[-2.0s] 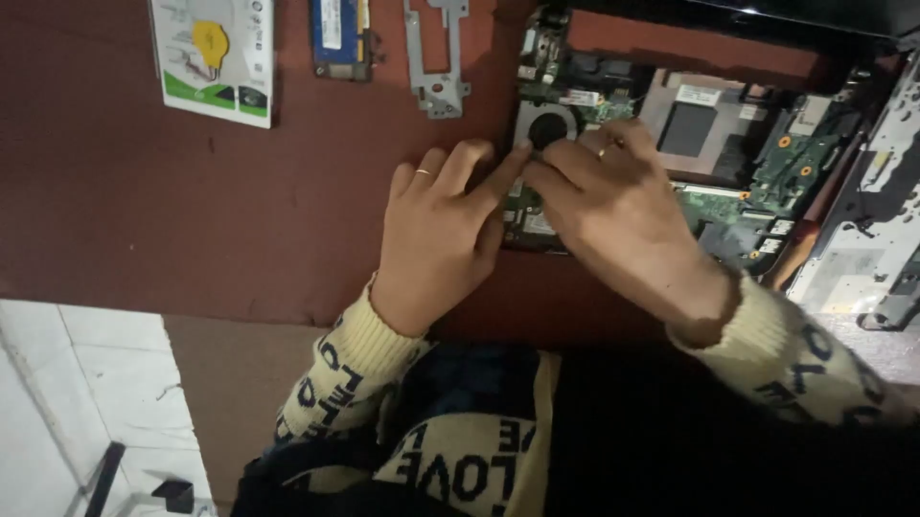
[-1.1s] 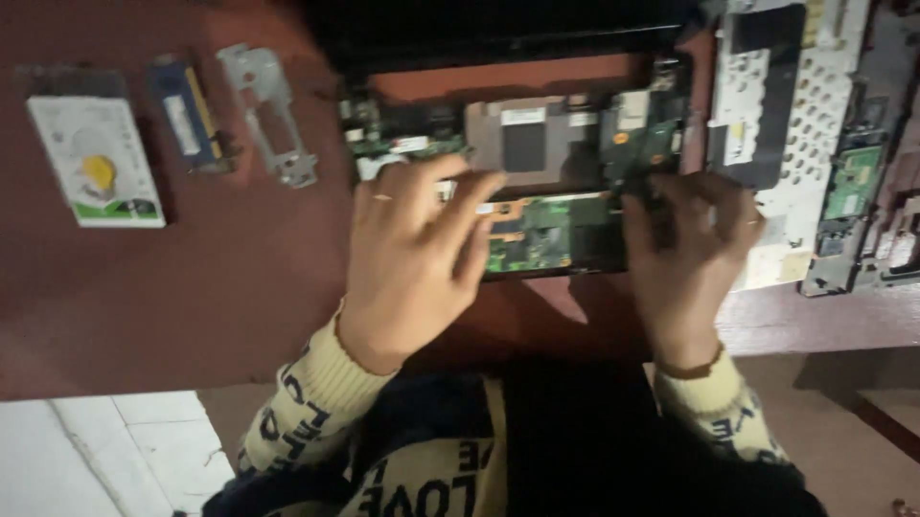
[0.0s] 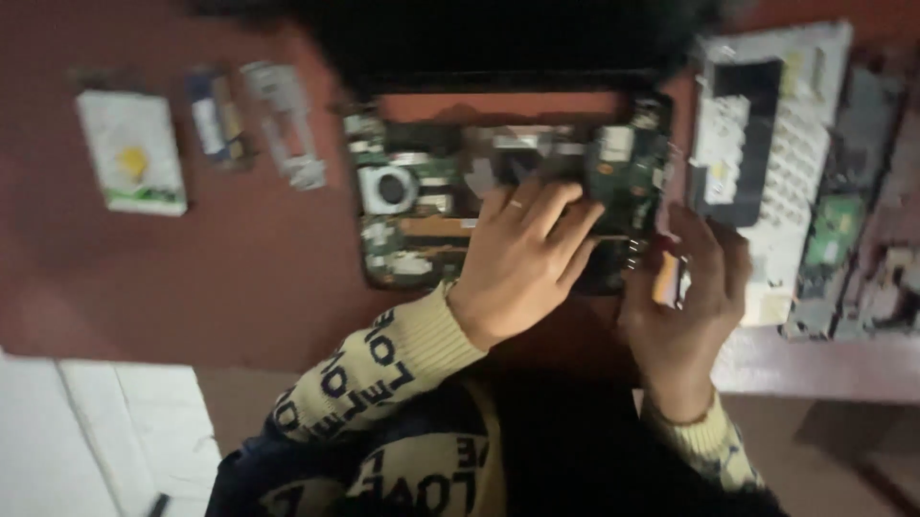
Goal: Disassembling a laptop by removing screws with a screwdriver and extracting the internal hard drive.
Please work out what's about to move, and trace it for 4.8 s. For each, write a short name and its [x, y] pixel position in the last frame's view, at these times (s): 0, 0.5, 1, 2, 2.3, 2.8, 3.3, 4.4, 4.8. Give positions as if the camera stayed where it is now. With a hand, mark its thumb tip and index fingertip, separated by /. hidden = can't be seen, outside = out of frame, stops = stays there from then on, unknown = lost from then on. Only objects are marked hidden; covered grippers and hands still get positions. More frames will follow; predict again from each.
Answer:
yellow coin cell battery: [131, 161] [131, 161] [131, 161] [131, 161] [131, 161] [131, 161] [181, 206] [656, 245] [628, 203]
left hand: [588, 235]/[596, 198] [316, 257]/[308, 237] [615, 182]/[640, 173] [621, 181]/[637, 168] [604, 228]/[633, 189] [175, 266]/[120, 250] [126, 253]/[100, 253] [622, 257]/[627, 251] [604, 218]/[604, 222]
right hand: [659, 254]/[676, 209] [666, 194]/[675, 170] [642, 232]/[642, 204] [644, 239]/[643, 198] [615, 258]/[637, 211] [542, 267]/[536, 216] [511, 240]/[490, 209] [639, 261]/[650, 208] [648, 226]/[686, 220]

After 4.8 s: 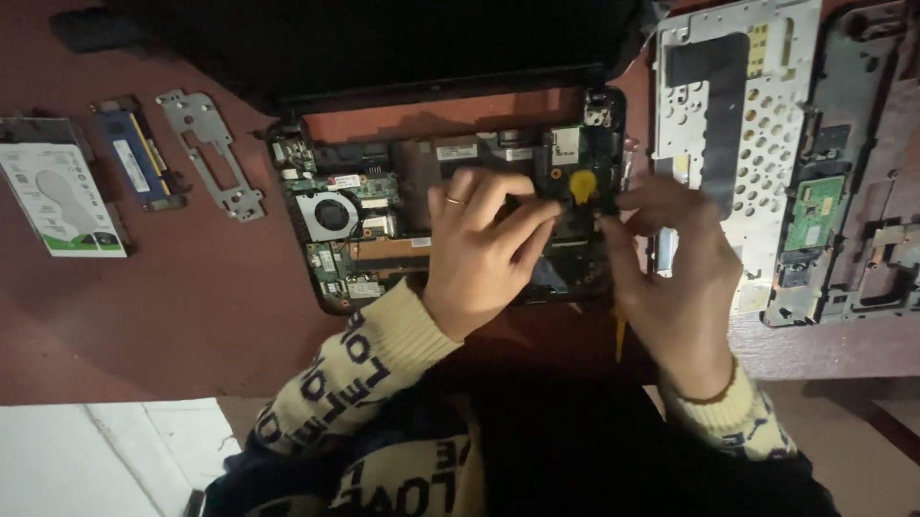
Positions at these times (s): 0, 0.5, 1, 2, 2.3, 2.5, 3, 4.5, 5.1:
yellow coin cell battery: [582, 184] [583, 187] [574, 188] [542, 198] [566, 203] stops
white and green hard drive with metal caddy: [60, 197] [60, 197] [60, 197] [60, 197] [60, 197] [60, 197] [181, 294] [393, 360] [496, 356]
left hand: [552, 205]/[552, 210] [547, 217]/[551, 207] [541, 219]/[545, 209] [435, 282]/[429, 257] [192, 336]/[152, 318] [133, 298]/outside [186, 357]/[85, 342] [372, 434]/[325, 394] [480, 471]/[411, 355]
right hand: [602, 209]/[638, 201] [576, 217]/[571, 211] [557, 255]/[552, 213] [508, 245]/[546, 188] [520, 242]/[567, 185] [551, 253]/[580, 195] [499, 262]/[489, 212] [481, 372]/[437, 291] [518, 377]/[530, 301]

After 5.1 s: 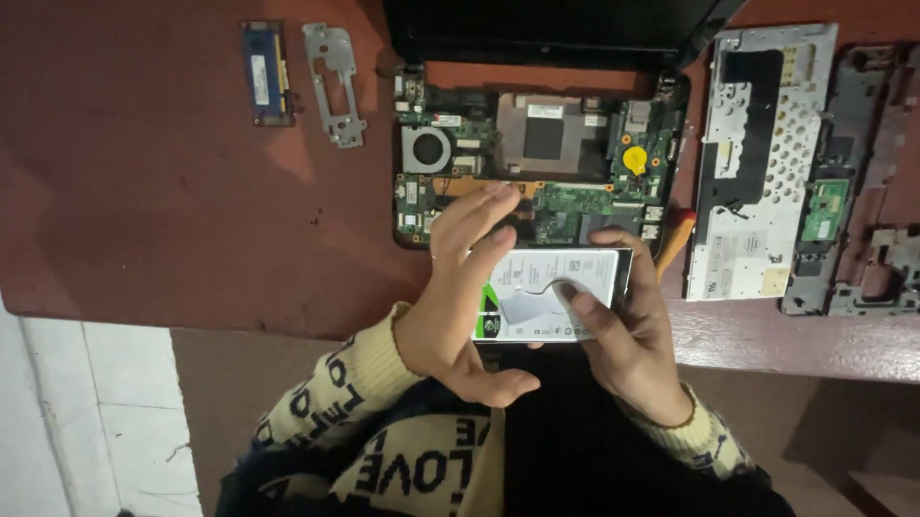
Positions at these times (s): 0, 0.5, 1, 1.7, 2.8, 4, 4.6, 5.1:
white and green hard drive with metal caddy: [546, 294] [430, 283] [312, 332] [324, 331] [298, 301] [568, 198] stops
yellow-orange screwdriver: [668, 251] [668, 251] [668, 251] [668, 251] [668, 251] [668, 251] [668, 251] [677, 275]
left hand: [540, 371]/[516, 231] [402, 287]/[385, 292] [282, 343]/[299, 357] [300, 358]/[320, 348] [252, 340]/[253, 309] [301, 265]/[282, 238] [306, 259]/[305, 251] [339, 264]/[331, 250]
right hand: [572, 305]/[594, 236] [485, 245]/[452, 219] [347, 354]/[339, 260] [387, 329]/[360, 274] [379, 289]/[368, 283] [604, 225]/[619, 203] [696, 236]/[721, 263] [677, 288]/[726, 231]

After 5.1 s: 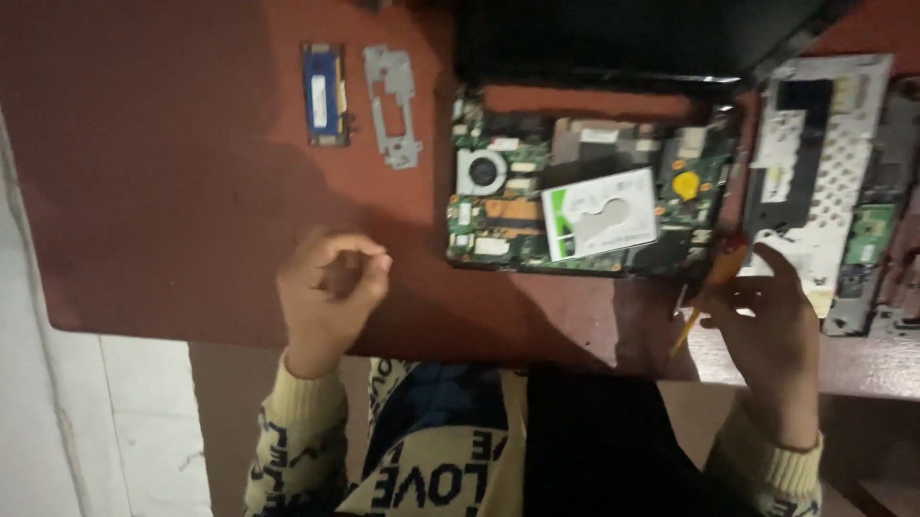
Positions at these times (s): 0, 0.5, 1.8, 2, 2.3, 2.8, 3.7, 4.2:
white and green hard drive with metal caddy: [601, 214] [601, 214] [615, 196] [609, 193] [620, 202] [622, 247] [602, 230] [547, 213]
yellow-orange screwdriver: [709, 292] outside outside outside outside outside [919, 314] [874, 257]
left hand: [383, 265]/[377, 251] [658, 249]/[666, 222] [642, 242]/[619, 151] [630, 236]/[617, 125] [644, 196]/[632, 161] [626, 196]/[646, 176] [598, 193]/[606, 174] [546, 180]/[551, 166]
right hand: [707, 304]/[758, 250] outside [905, 318]/outside outside outside [900, 343]/outside [892, 337]/outside outside

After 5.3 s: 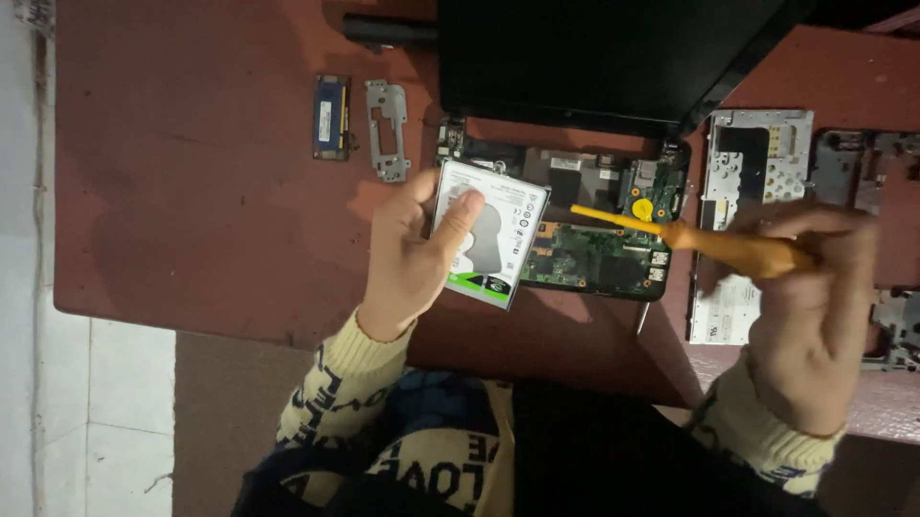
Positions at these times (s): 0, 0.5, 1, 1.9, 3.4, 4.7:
white and green hard drive with metal caddy: [486, 233] [485, 236] [482, 245] [494, 237] [491, 247] [506, 222]
yellow-orange screwdriver: [681, 236] [680, 250] [681, 264] [696, 238] [683, 243] [677, 187]
left hand: [477, 203]/[484, 193] [472, 210]/[477, 196] [470, 214]/[475, 203] [484, 207]/[488, 197] [487, 217]/[490, 212] [350, 299]/[335, 268]
right hand: [776, 258]/[773, 221] [733, 325]/[810, 247] [764, 319]/[837, 251] [849, 267]/[820, 218] [745, 272]/[784, 233] [734, 215]/[700, 189]

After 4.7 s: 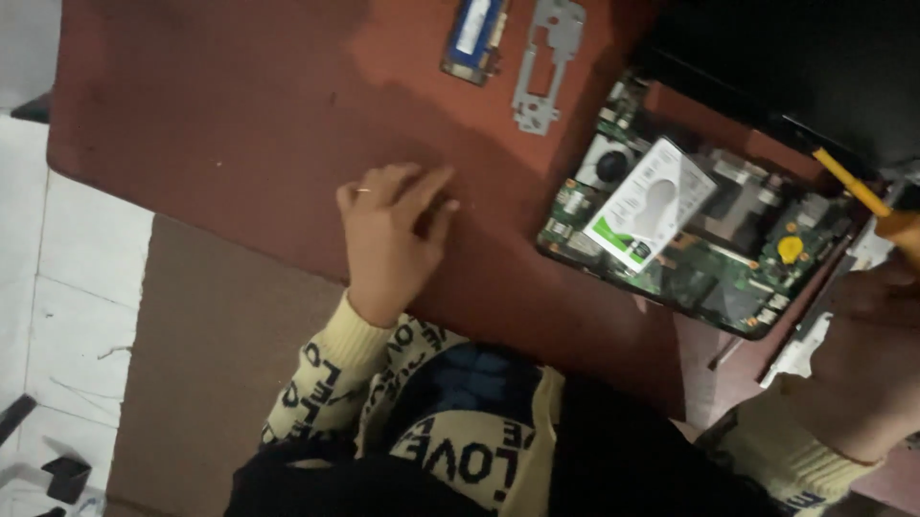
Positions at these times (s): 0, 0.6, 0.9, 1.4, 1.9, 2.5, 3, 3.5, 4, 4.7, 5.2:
white and green hard drive with metal caddy: [650, 204] [650, 204] [650, 204] [650, 204] [650, 204] [660, 174] [663, 177] [689, 139] [671, 188] [671, 189] [717, 115]
yellow-orange screwdriver: [891, 220] [900, 217] [839, 341] [834, 349] [834, 328] outside outside [866, 332] [807, 344] [789, 358] [836, 256]
left hand: [446, 209]/[448, 168] [518, 212]/[515, 196] [696, 249]/[700, 215] [785, 288]/[806, 248] [790, 244]/[822, 215] [657, 207]/[599, 151] [675, 209]/[643, 121] [678, 121]/[697, 56] [654, 263]/[683, 36] [647, 256]/[687, 48] [687, 193]/outside
right hand: outside outside [900, 376]/[912, 366] [903, 395]/[915, 376] [869, 359]/[906, 359] outside outside outside [871, 374]/[897, 363] [839, 427]/[860, 386] outside

